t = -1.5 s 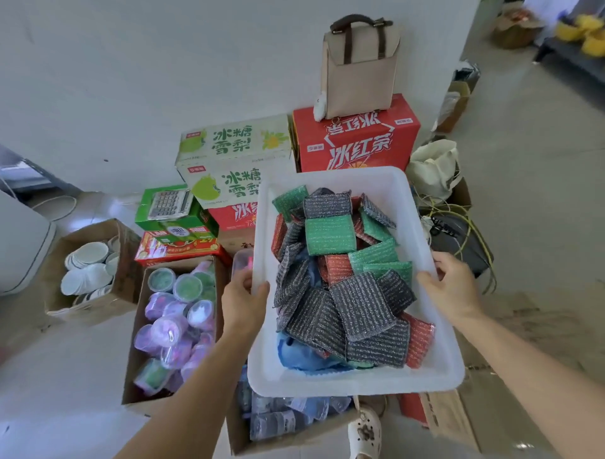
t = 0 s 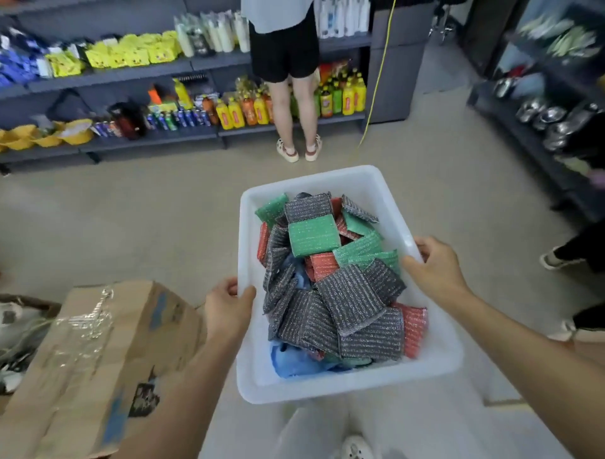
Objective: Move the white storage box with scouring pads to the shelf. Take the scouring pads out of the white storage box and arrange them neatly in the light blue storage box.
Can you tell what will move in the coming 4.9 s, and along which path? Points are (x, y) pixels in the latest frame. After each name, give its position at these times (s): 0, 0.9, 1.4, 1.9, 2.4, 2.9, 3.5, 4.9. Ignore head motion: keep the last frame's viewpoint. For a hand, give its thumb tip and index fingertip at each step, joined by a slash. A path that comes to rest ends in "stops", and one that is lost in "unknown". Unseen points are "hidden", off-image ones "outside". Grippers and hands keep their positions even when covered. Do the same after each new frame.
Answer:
white storage box: (342, 284) (447, 142) (521, 83) (598, 17) outside outside outside outside
left hand: (251, 288)/(248, 281) (407, 82)/(409, 80) (492, 15)/(494, 11) outside outside outside outside outside
right hand: (402, 257)/(404, 243) (512, 98)/(517, 96) (595, 24)/(599, 23) outside outside outside outside outside

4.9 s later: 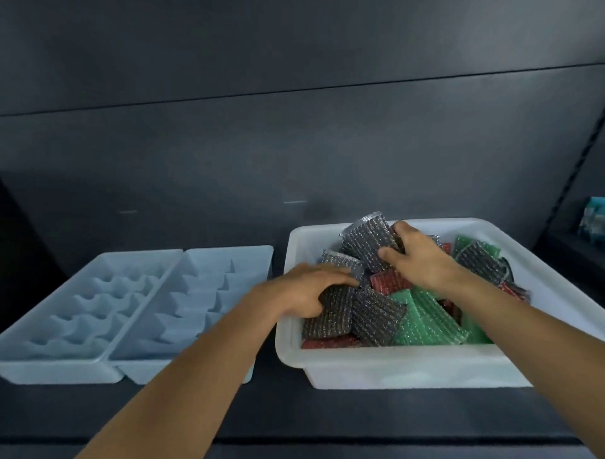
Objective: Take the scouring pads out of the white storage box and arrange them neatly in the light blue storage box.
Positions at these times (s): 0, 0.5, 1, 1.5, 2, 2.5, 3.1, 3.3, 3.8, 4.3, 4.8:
gray scouring pad: (331, 310) (318, 272) (200, 247) (209, 264) (197, 253) hidden hidden hidden hidden hidden hidden
gray scouring pad: (369, 241) (351, 221) (258, 212) (220, 236) (213, 268) (209, 264) (209, 264) (209, 264) hidden hidden hidden
gray scouring pad: hidden hidden hidden (342, 278) (342, 278) (342, 278) (334, 276) (281, 229) (190, 255) (200, 259) (199, 262)
gray scouring pad: (378, 317) (378, 317) (378, 317) (378, 317) (378, 317) (378, 317) (383, 317) (344, 258) (223, 223) (212, 226) (202, 251)
left hand: (310, 303)/(357, 281) (307, 271)/(302, 255) (192, 243)/(190, 233) (201, 254)/(204, 247) (186, 252)/(195, 249) (237, 244)/(245, 238) (336, 271)/(341, 245) (278, 234)/(275, 217) (189, 251)/(188, 240) (197, 259)/(192, 253) (193, 259)/(198, 256)
right hand: (378, 249)/(387, 238) (350, 221)/(367, 206) (251, 215)/(256, 209) (219, 243)/(212, 232) (213, 262)/(211, 255) (262, 246)/(253, 236) (357, 300)/(365, 274) (337, 234)/(355, 226) (244, 215)/(243, 208) (230, 236)/(225, 222) (221, 258)/(220, 252)

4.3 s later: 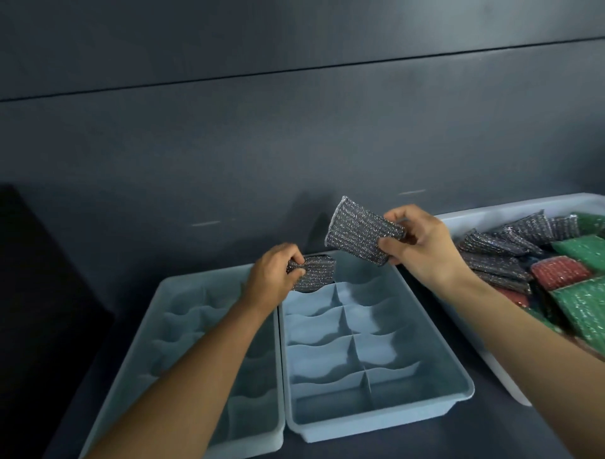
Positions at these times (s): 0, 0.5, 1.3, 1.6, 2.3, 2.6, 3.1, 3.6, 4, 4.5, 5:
gray scouring pad: (364, 231) (335, 263) (316, 291) (316, 291) (316, 291) (316, 291) hidden hidden hidden hidden hidden
gray scouring pad: hidden (494, 264) (494, 264) (494, 264) (502, 255) (466, 213) (317, 294) (301, 306) hidden hidden hidden
gray scouring pad: hidden (492, 242) (492, 242) (492, 242) (503, 228) (501, 190) (367, 221) (323, 285) (308, 298) (315, 300) (316, 301)
left hand: (304, 272)/(300, 265) (293, 272)/(296, 268) (300, 263)/(304, 256) (459, 242)/(463, 232) (488, 253)/(485, 244) (450, 213)/(451, 203) (303, 287)/(307, 275) (301, 293)/(299, 283) (294, 277)/(287, 293) (303, 291)/(304, 285) (485, 256)/(486, 248)
right hand: (379, 241)/(382, 224) (355, 269)/(358, 261) (352, 281)/(341, 256) (498, 236)/(484, 226) (522, 229)/(531, 229) (521, 190)/(540, 202) (380, 227)/(386, 217) (343, 290)/(345, 281) (325, 288)/(319, 277) (340, 293)/(323, 279) (506, 242)/(499, 231)

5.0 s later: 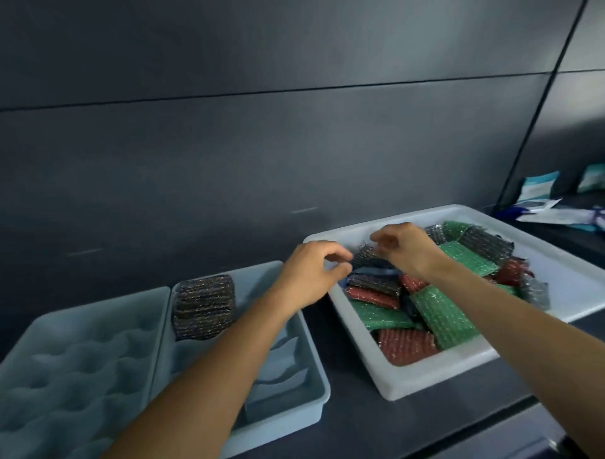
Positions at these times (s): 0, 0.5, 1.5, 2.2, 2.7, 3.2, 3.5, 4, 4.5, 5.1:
gray scouring pad: (374, 284) (379, 283) (201, 327) (202, 332) (199, 332) (201, 341) (195, 358) hidden hidden hidden
gray scouring pad: (369, 256) (373, 253) (245, 255) (230, 287) (228, 291) (227, 292) (195, 334) (194, 350) (201, 348) (201, 348)
red scouring pad: (372, 297) (372, 297) (372, 297) (372, 297) (372, 297) (372, 297) (372, 297) (372, 297) (372, 297) (385, 280)
gray scouring pad: (380, 250) (380, 250) (380, 250) (380, 250) (380, 250) (380, 250) (380, 250) (380, 250) (387, 246) (393, 241)
left hand: (348, 266)/(351, 259) (362, 287)/(371, 271) (186, 325)/(192, 314) (191, 331)/(198, 318) (193, 327)/(197, 315) (199, 330)/(199, 318) (179, 326)/(185, 320) (183, 331)/(186, 319) (340, 265)/(344, 259) (375, 283)/(376, 277)
right hand: (375, 252)/(371, 242) (376, 264)/(373, 254) (257, 258)/(266, 250) (241, 289)/(246, 282) (241, 291)/(246, 283) (245, 302)/(244, 287) (209, 334)/(209, 320) (203, 339)/(198, 322) (380, 255)/(373, 241) (393, 242)/(391, 236)

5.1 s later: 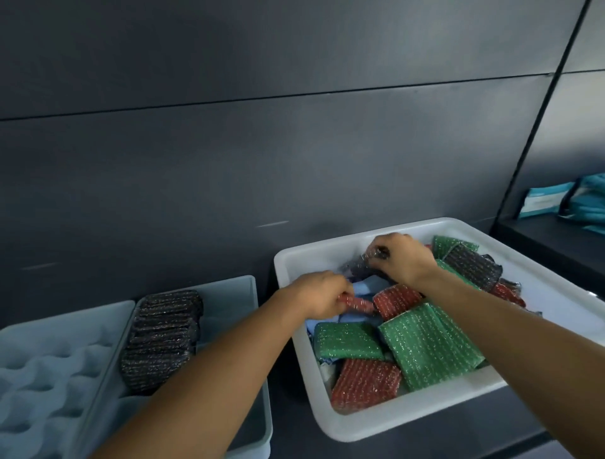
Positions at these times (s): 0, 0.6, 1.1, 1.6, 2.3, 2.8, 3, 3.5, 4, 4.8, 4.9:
red scouring pad: (356, 303) (189, 293) (149, 365) (154, 375) (133, 369) (148, 369) stops
gray scouring pad: (367, 260) (269, 243) (178, 284) (158, 324) (122, 406) (127, 410) (137, 408) (137, 408) (137, 408) hidden hidden
green scouring pad: (348, 341) (348, 341) (348, 341) (348, 341) (348, 341) (348, 341) (348, 341) (349, 347) (343, 312) (124, 395) (133, 399)
green scouring pad: (427, 345) (427, 345) (427, 345) (427, 345) (427, 345) (427, 345) (427, 345) (430, 345) (407, 307) (208, 281) (191, 287)
left hand: (346, 306)/(350, 298) (179, 283)/(187, 267) (145, 350)/(164, 331) (146, 372)/(160, 343) (118, 388)/(123, 371) (129, 390)/(131, 373) (173, 361)/(172, 346) (368, 339)/(362, 306) (358, 309)/(346, 283) (123, 395)/(139, 353) (136, 400)/(152, 360)
right hand: (371, 260)/(369, 253) (291, 242)/(305, 231) (218, 279)/(215, 270) (199, 313)/(202, 319) (155, 382)/(160, 372) (151, 398)/(171, 374) (193, 366)/(202, 351) (400, 348)/(380, 310) (384, 287)/(396, 275) (224, 281)/(230, 263) (209, 291)/(213, 280)

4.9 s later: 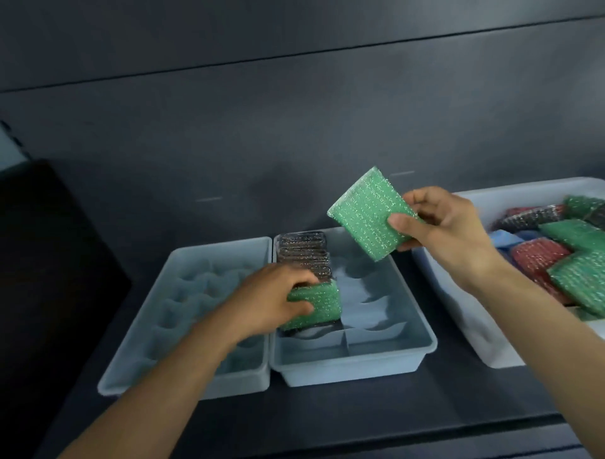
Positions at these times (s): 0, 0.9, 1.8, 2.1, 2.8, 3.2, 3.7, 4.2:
green scouring pad: (312, 305) (295, 326) (305, 305) (308, 306) (315, 306) (315, 306) hidden hidden
green scouring pad: (372, 214) (315, 312) (306, 324) (325, 322) stops
red scouring pad: (541, 257) (541, 257) (541, 257) (541, 257) (543, 258) (497, 220) (313, 282) (325, 336)
green scouring pad: (581, 279) (581, 279) (581, 279) (581, 279) (573, 287) (544, 239) (389, 231) (372, 272)
left hand: (317, 305)/(321, 278) (290, 303)/(298, 300) (302, 314)/(301, 310) (363, 297)/(363, 279) (558, 253)/(528, 236) (493, 216)/(485, 195) (301, 287)/(299, 268) (313, 328)/(316, 313)
right hand: (389, 218)/(398, 207) (330, 311)/(339, 300) (319, 314)/(318, 309) (392, 286)/(382, 269) (596, 287)/(580, 247) (565, 233)/(577, 229) (399, 223)/(395, 215) (367, 271)/(375, 253)

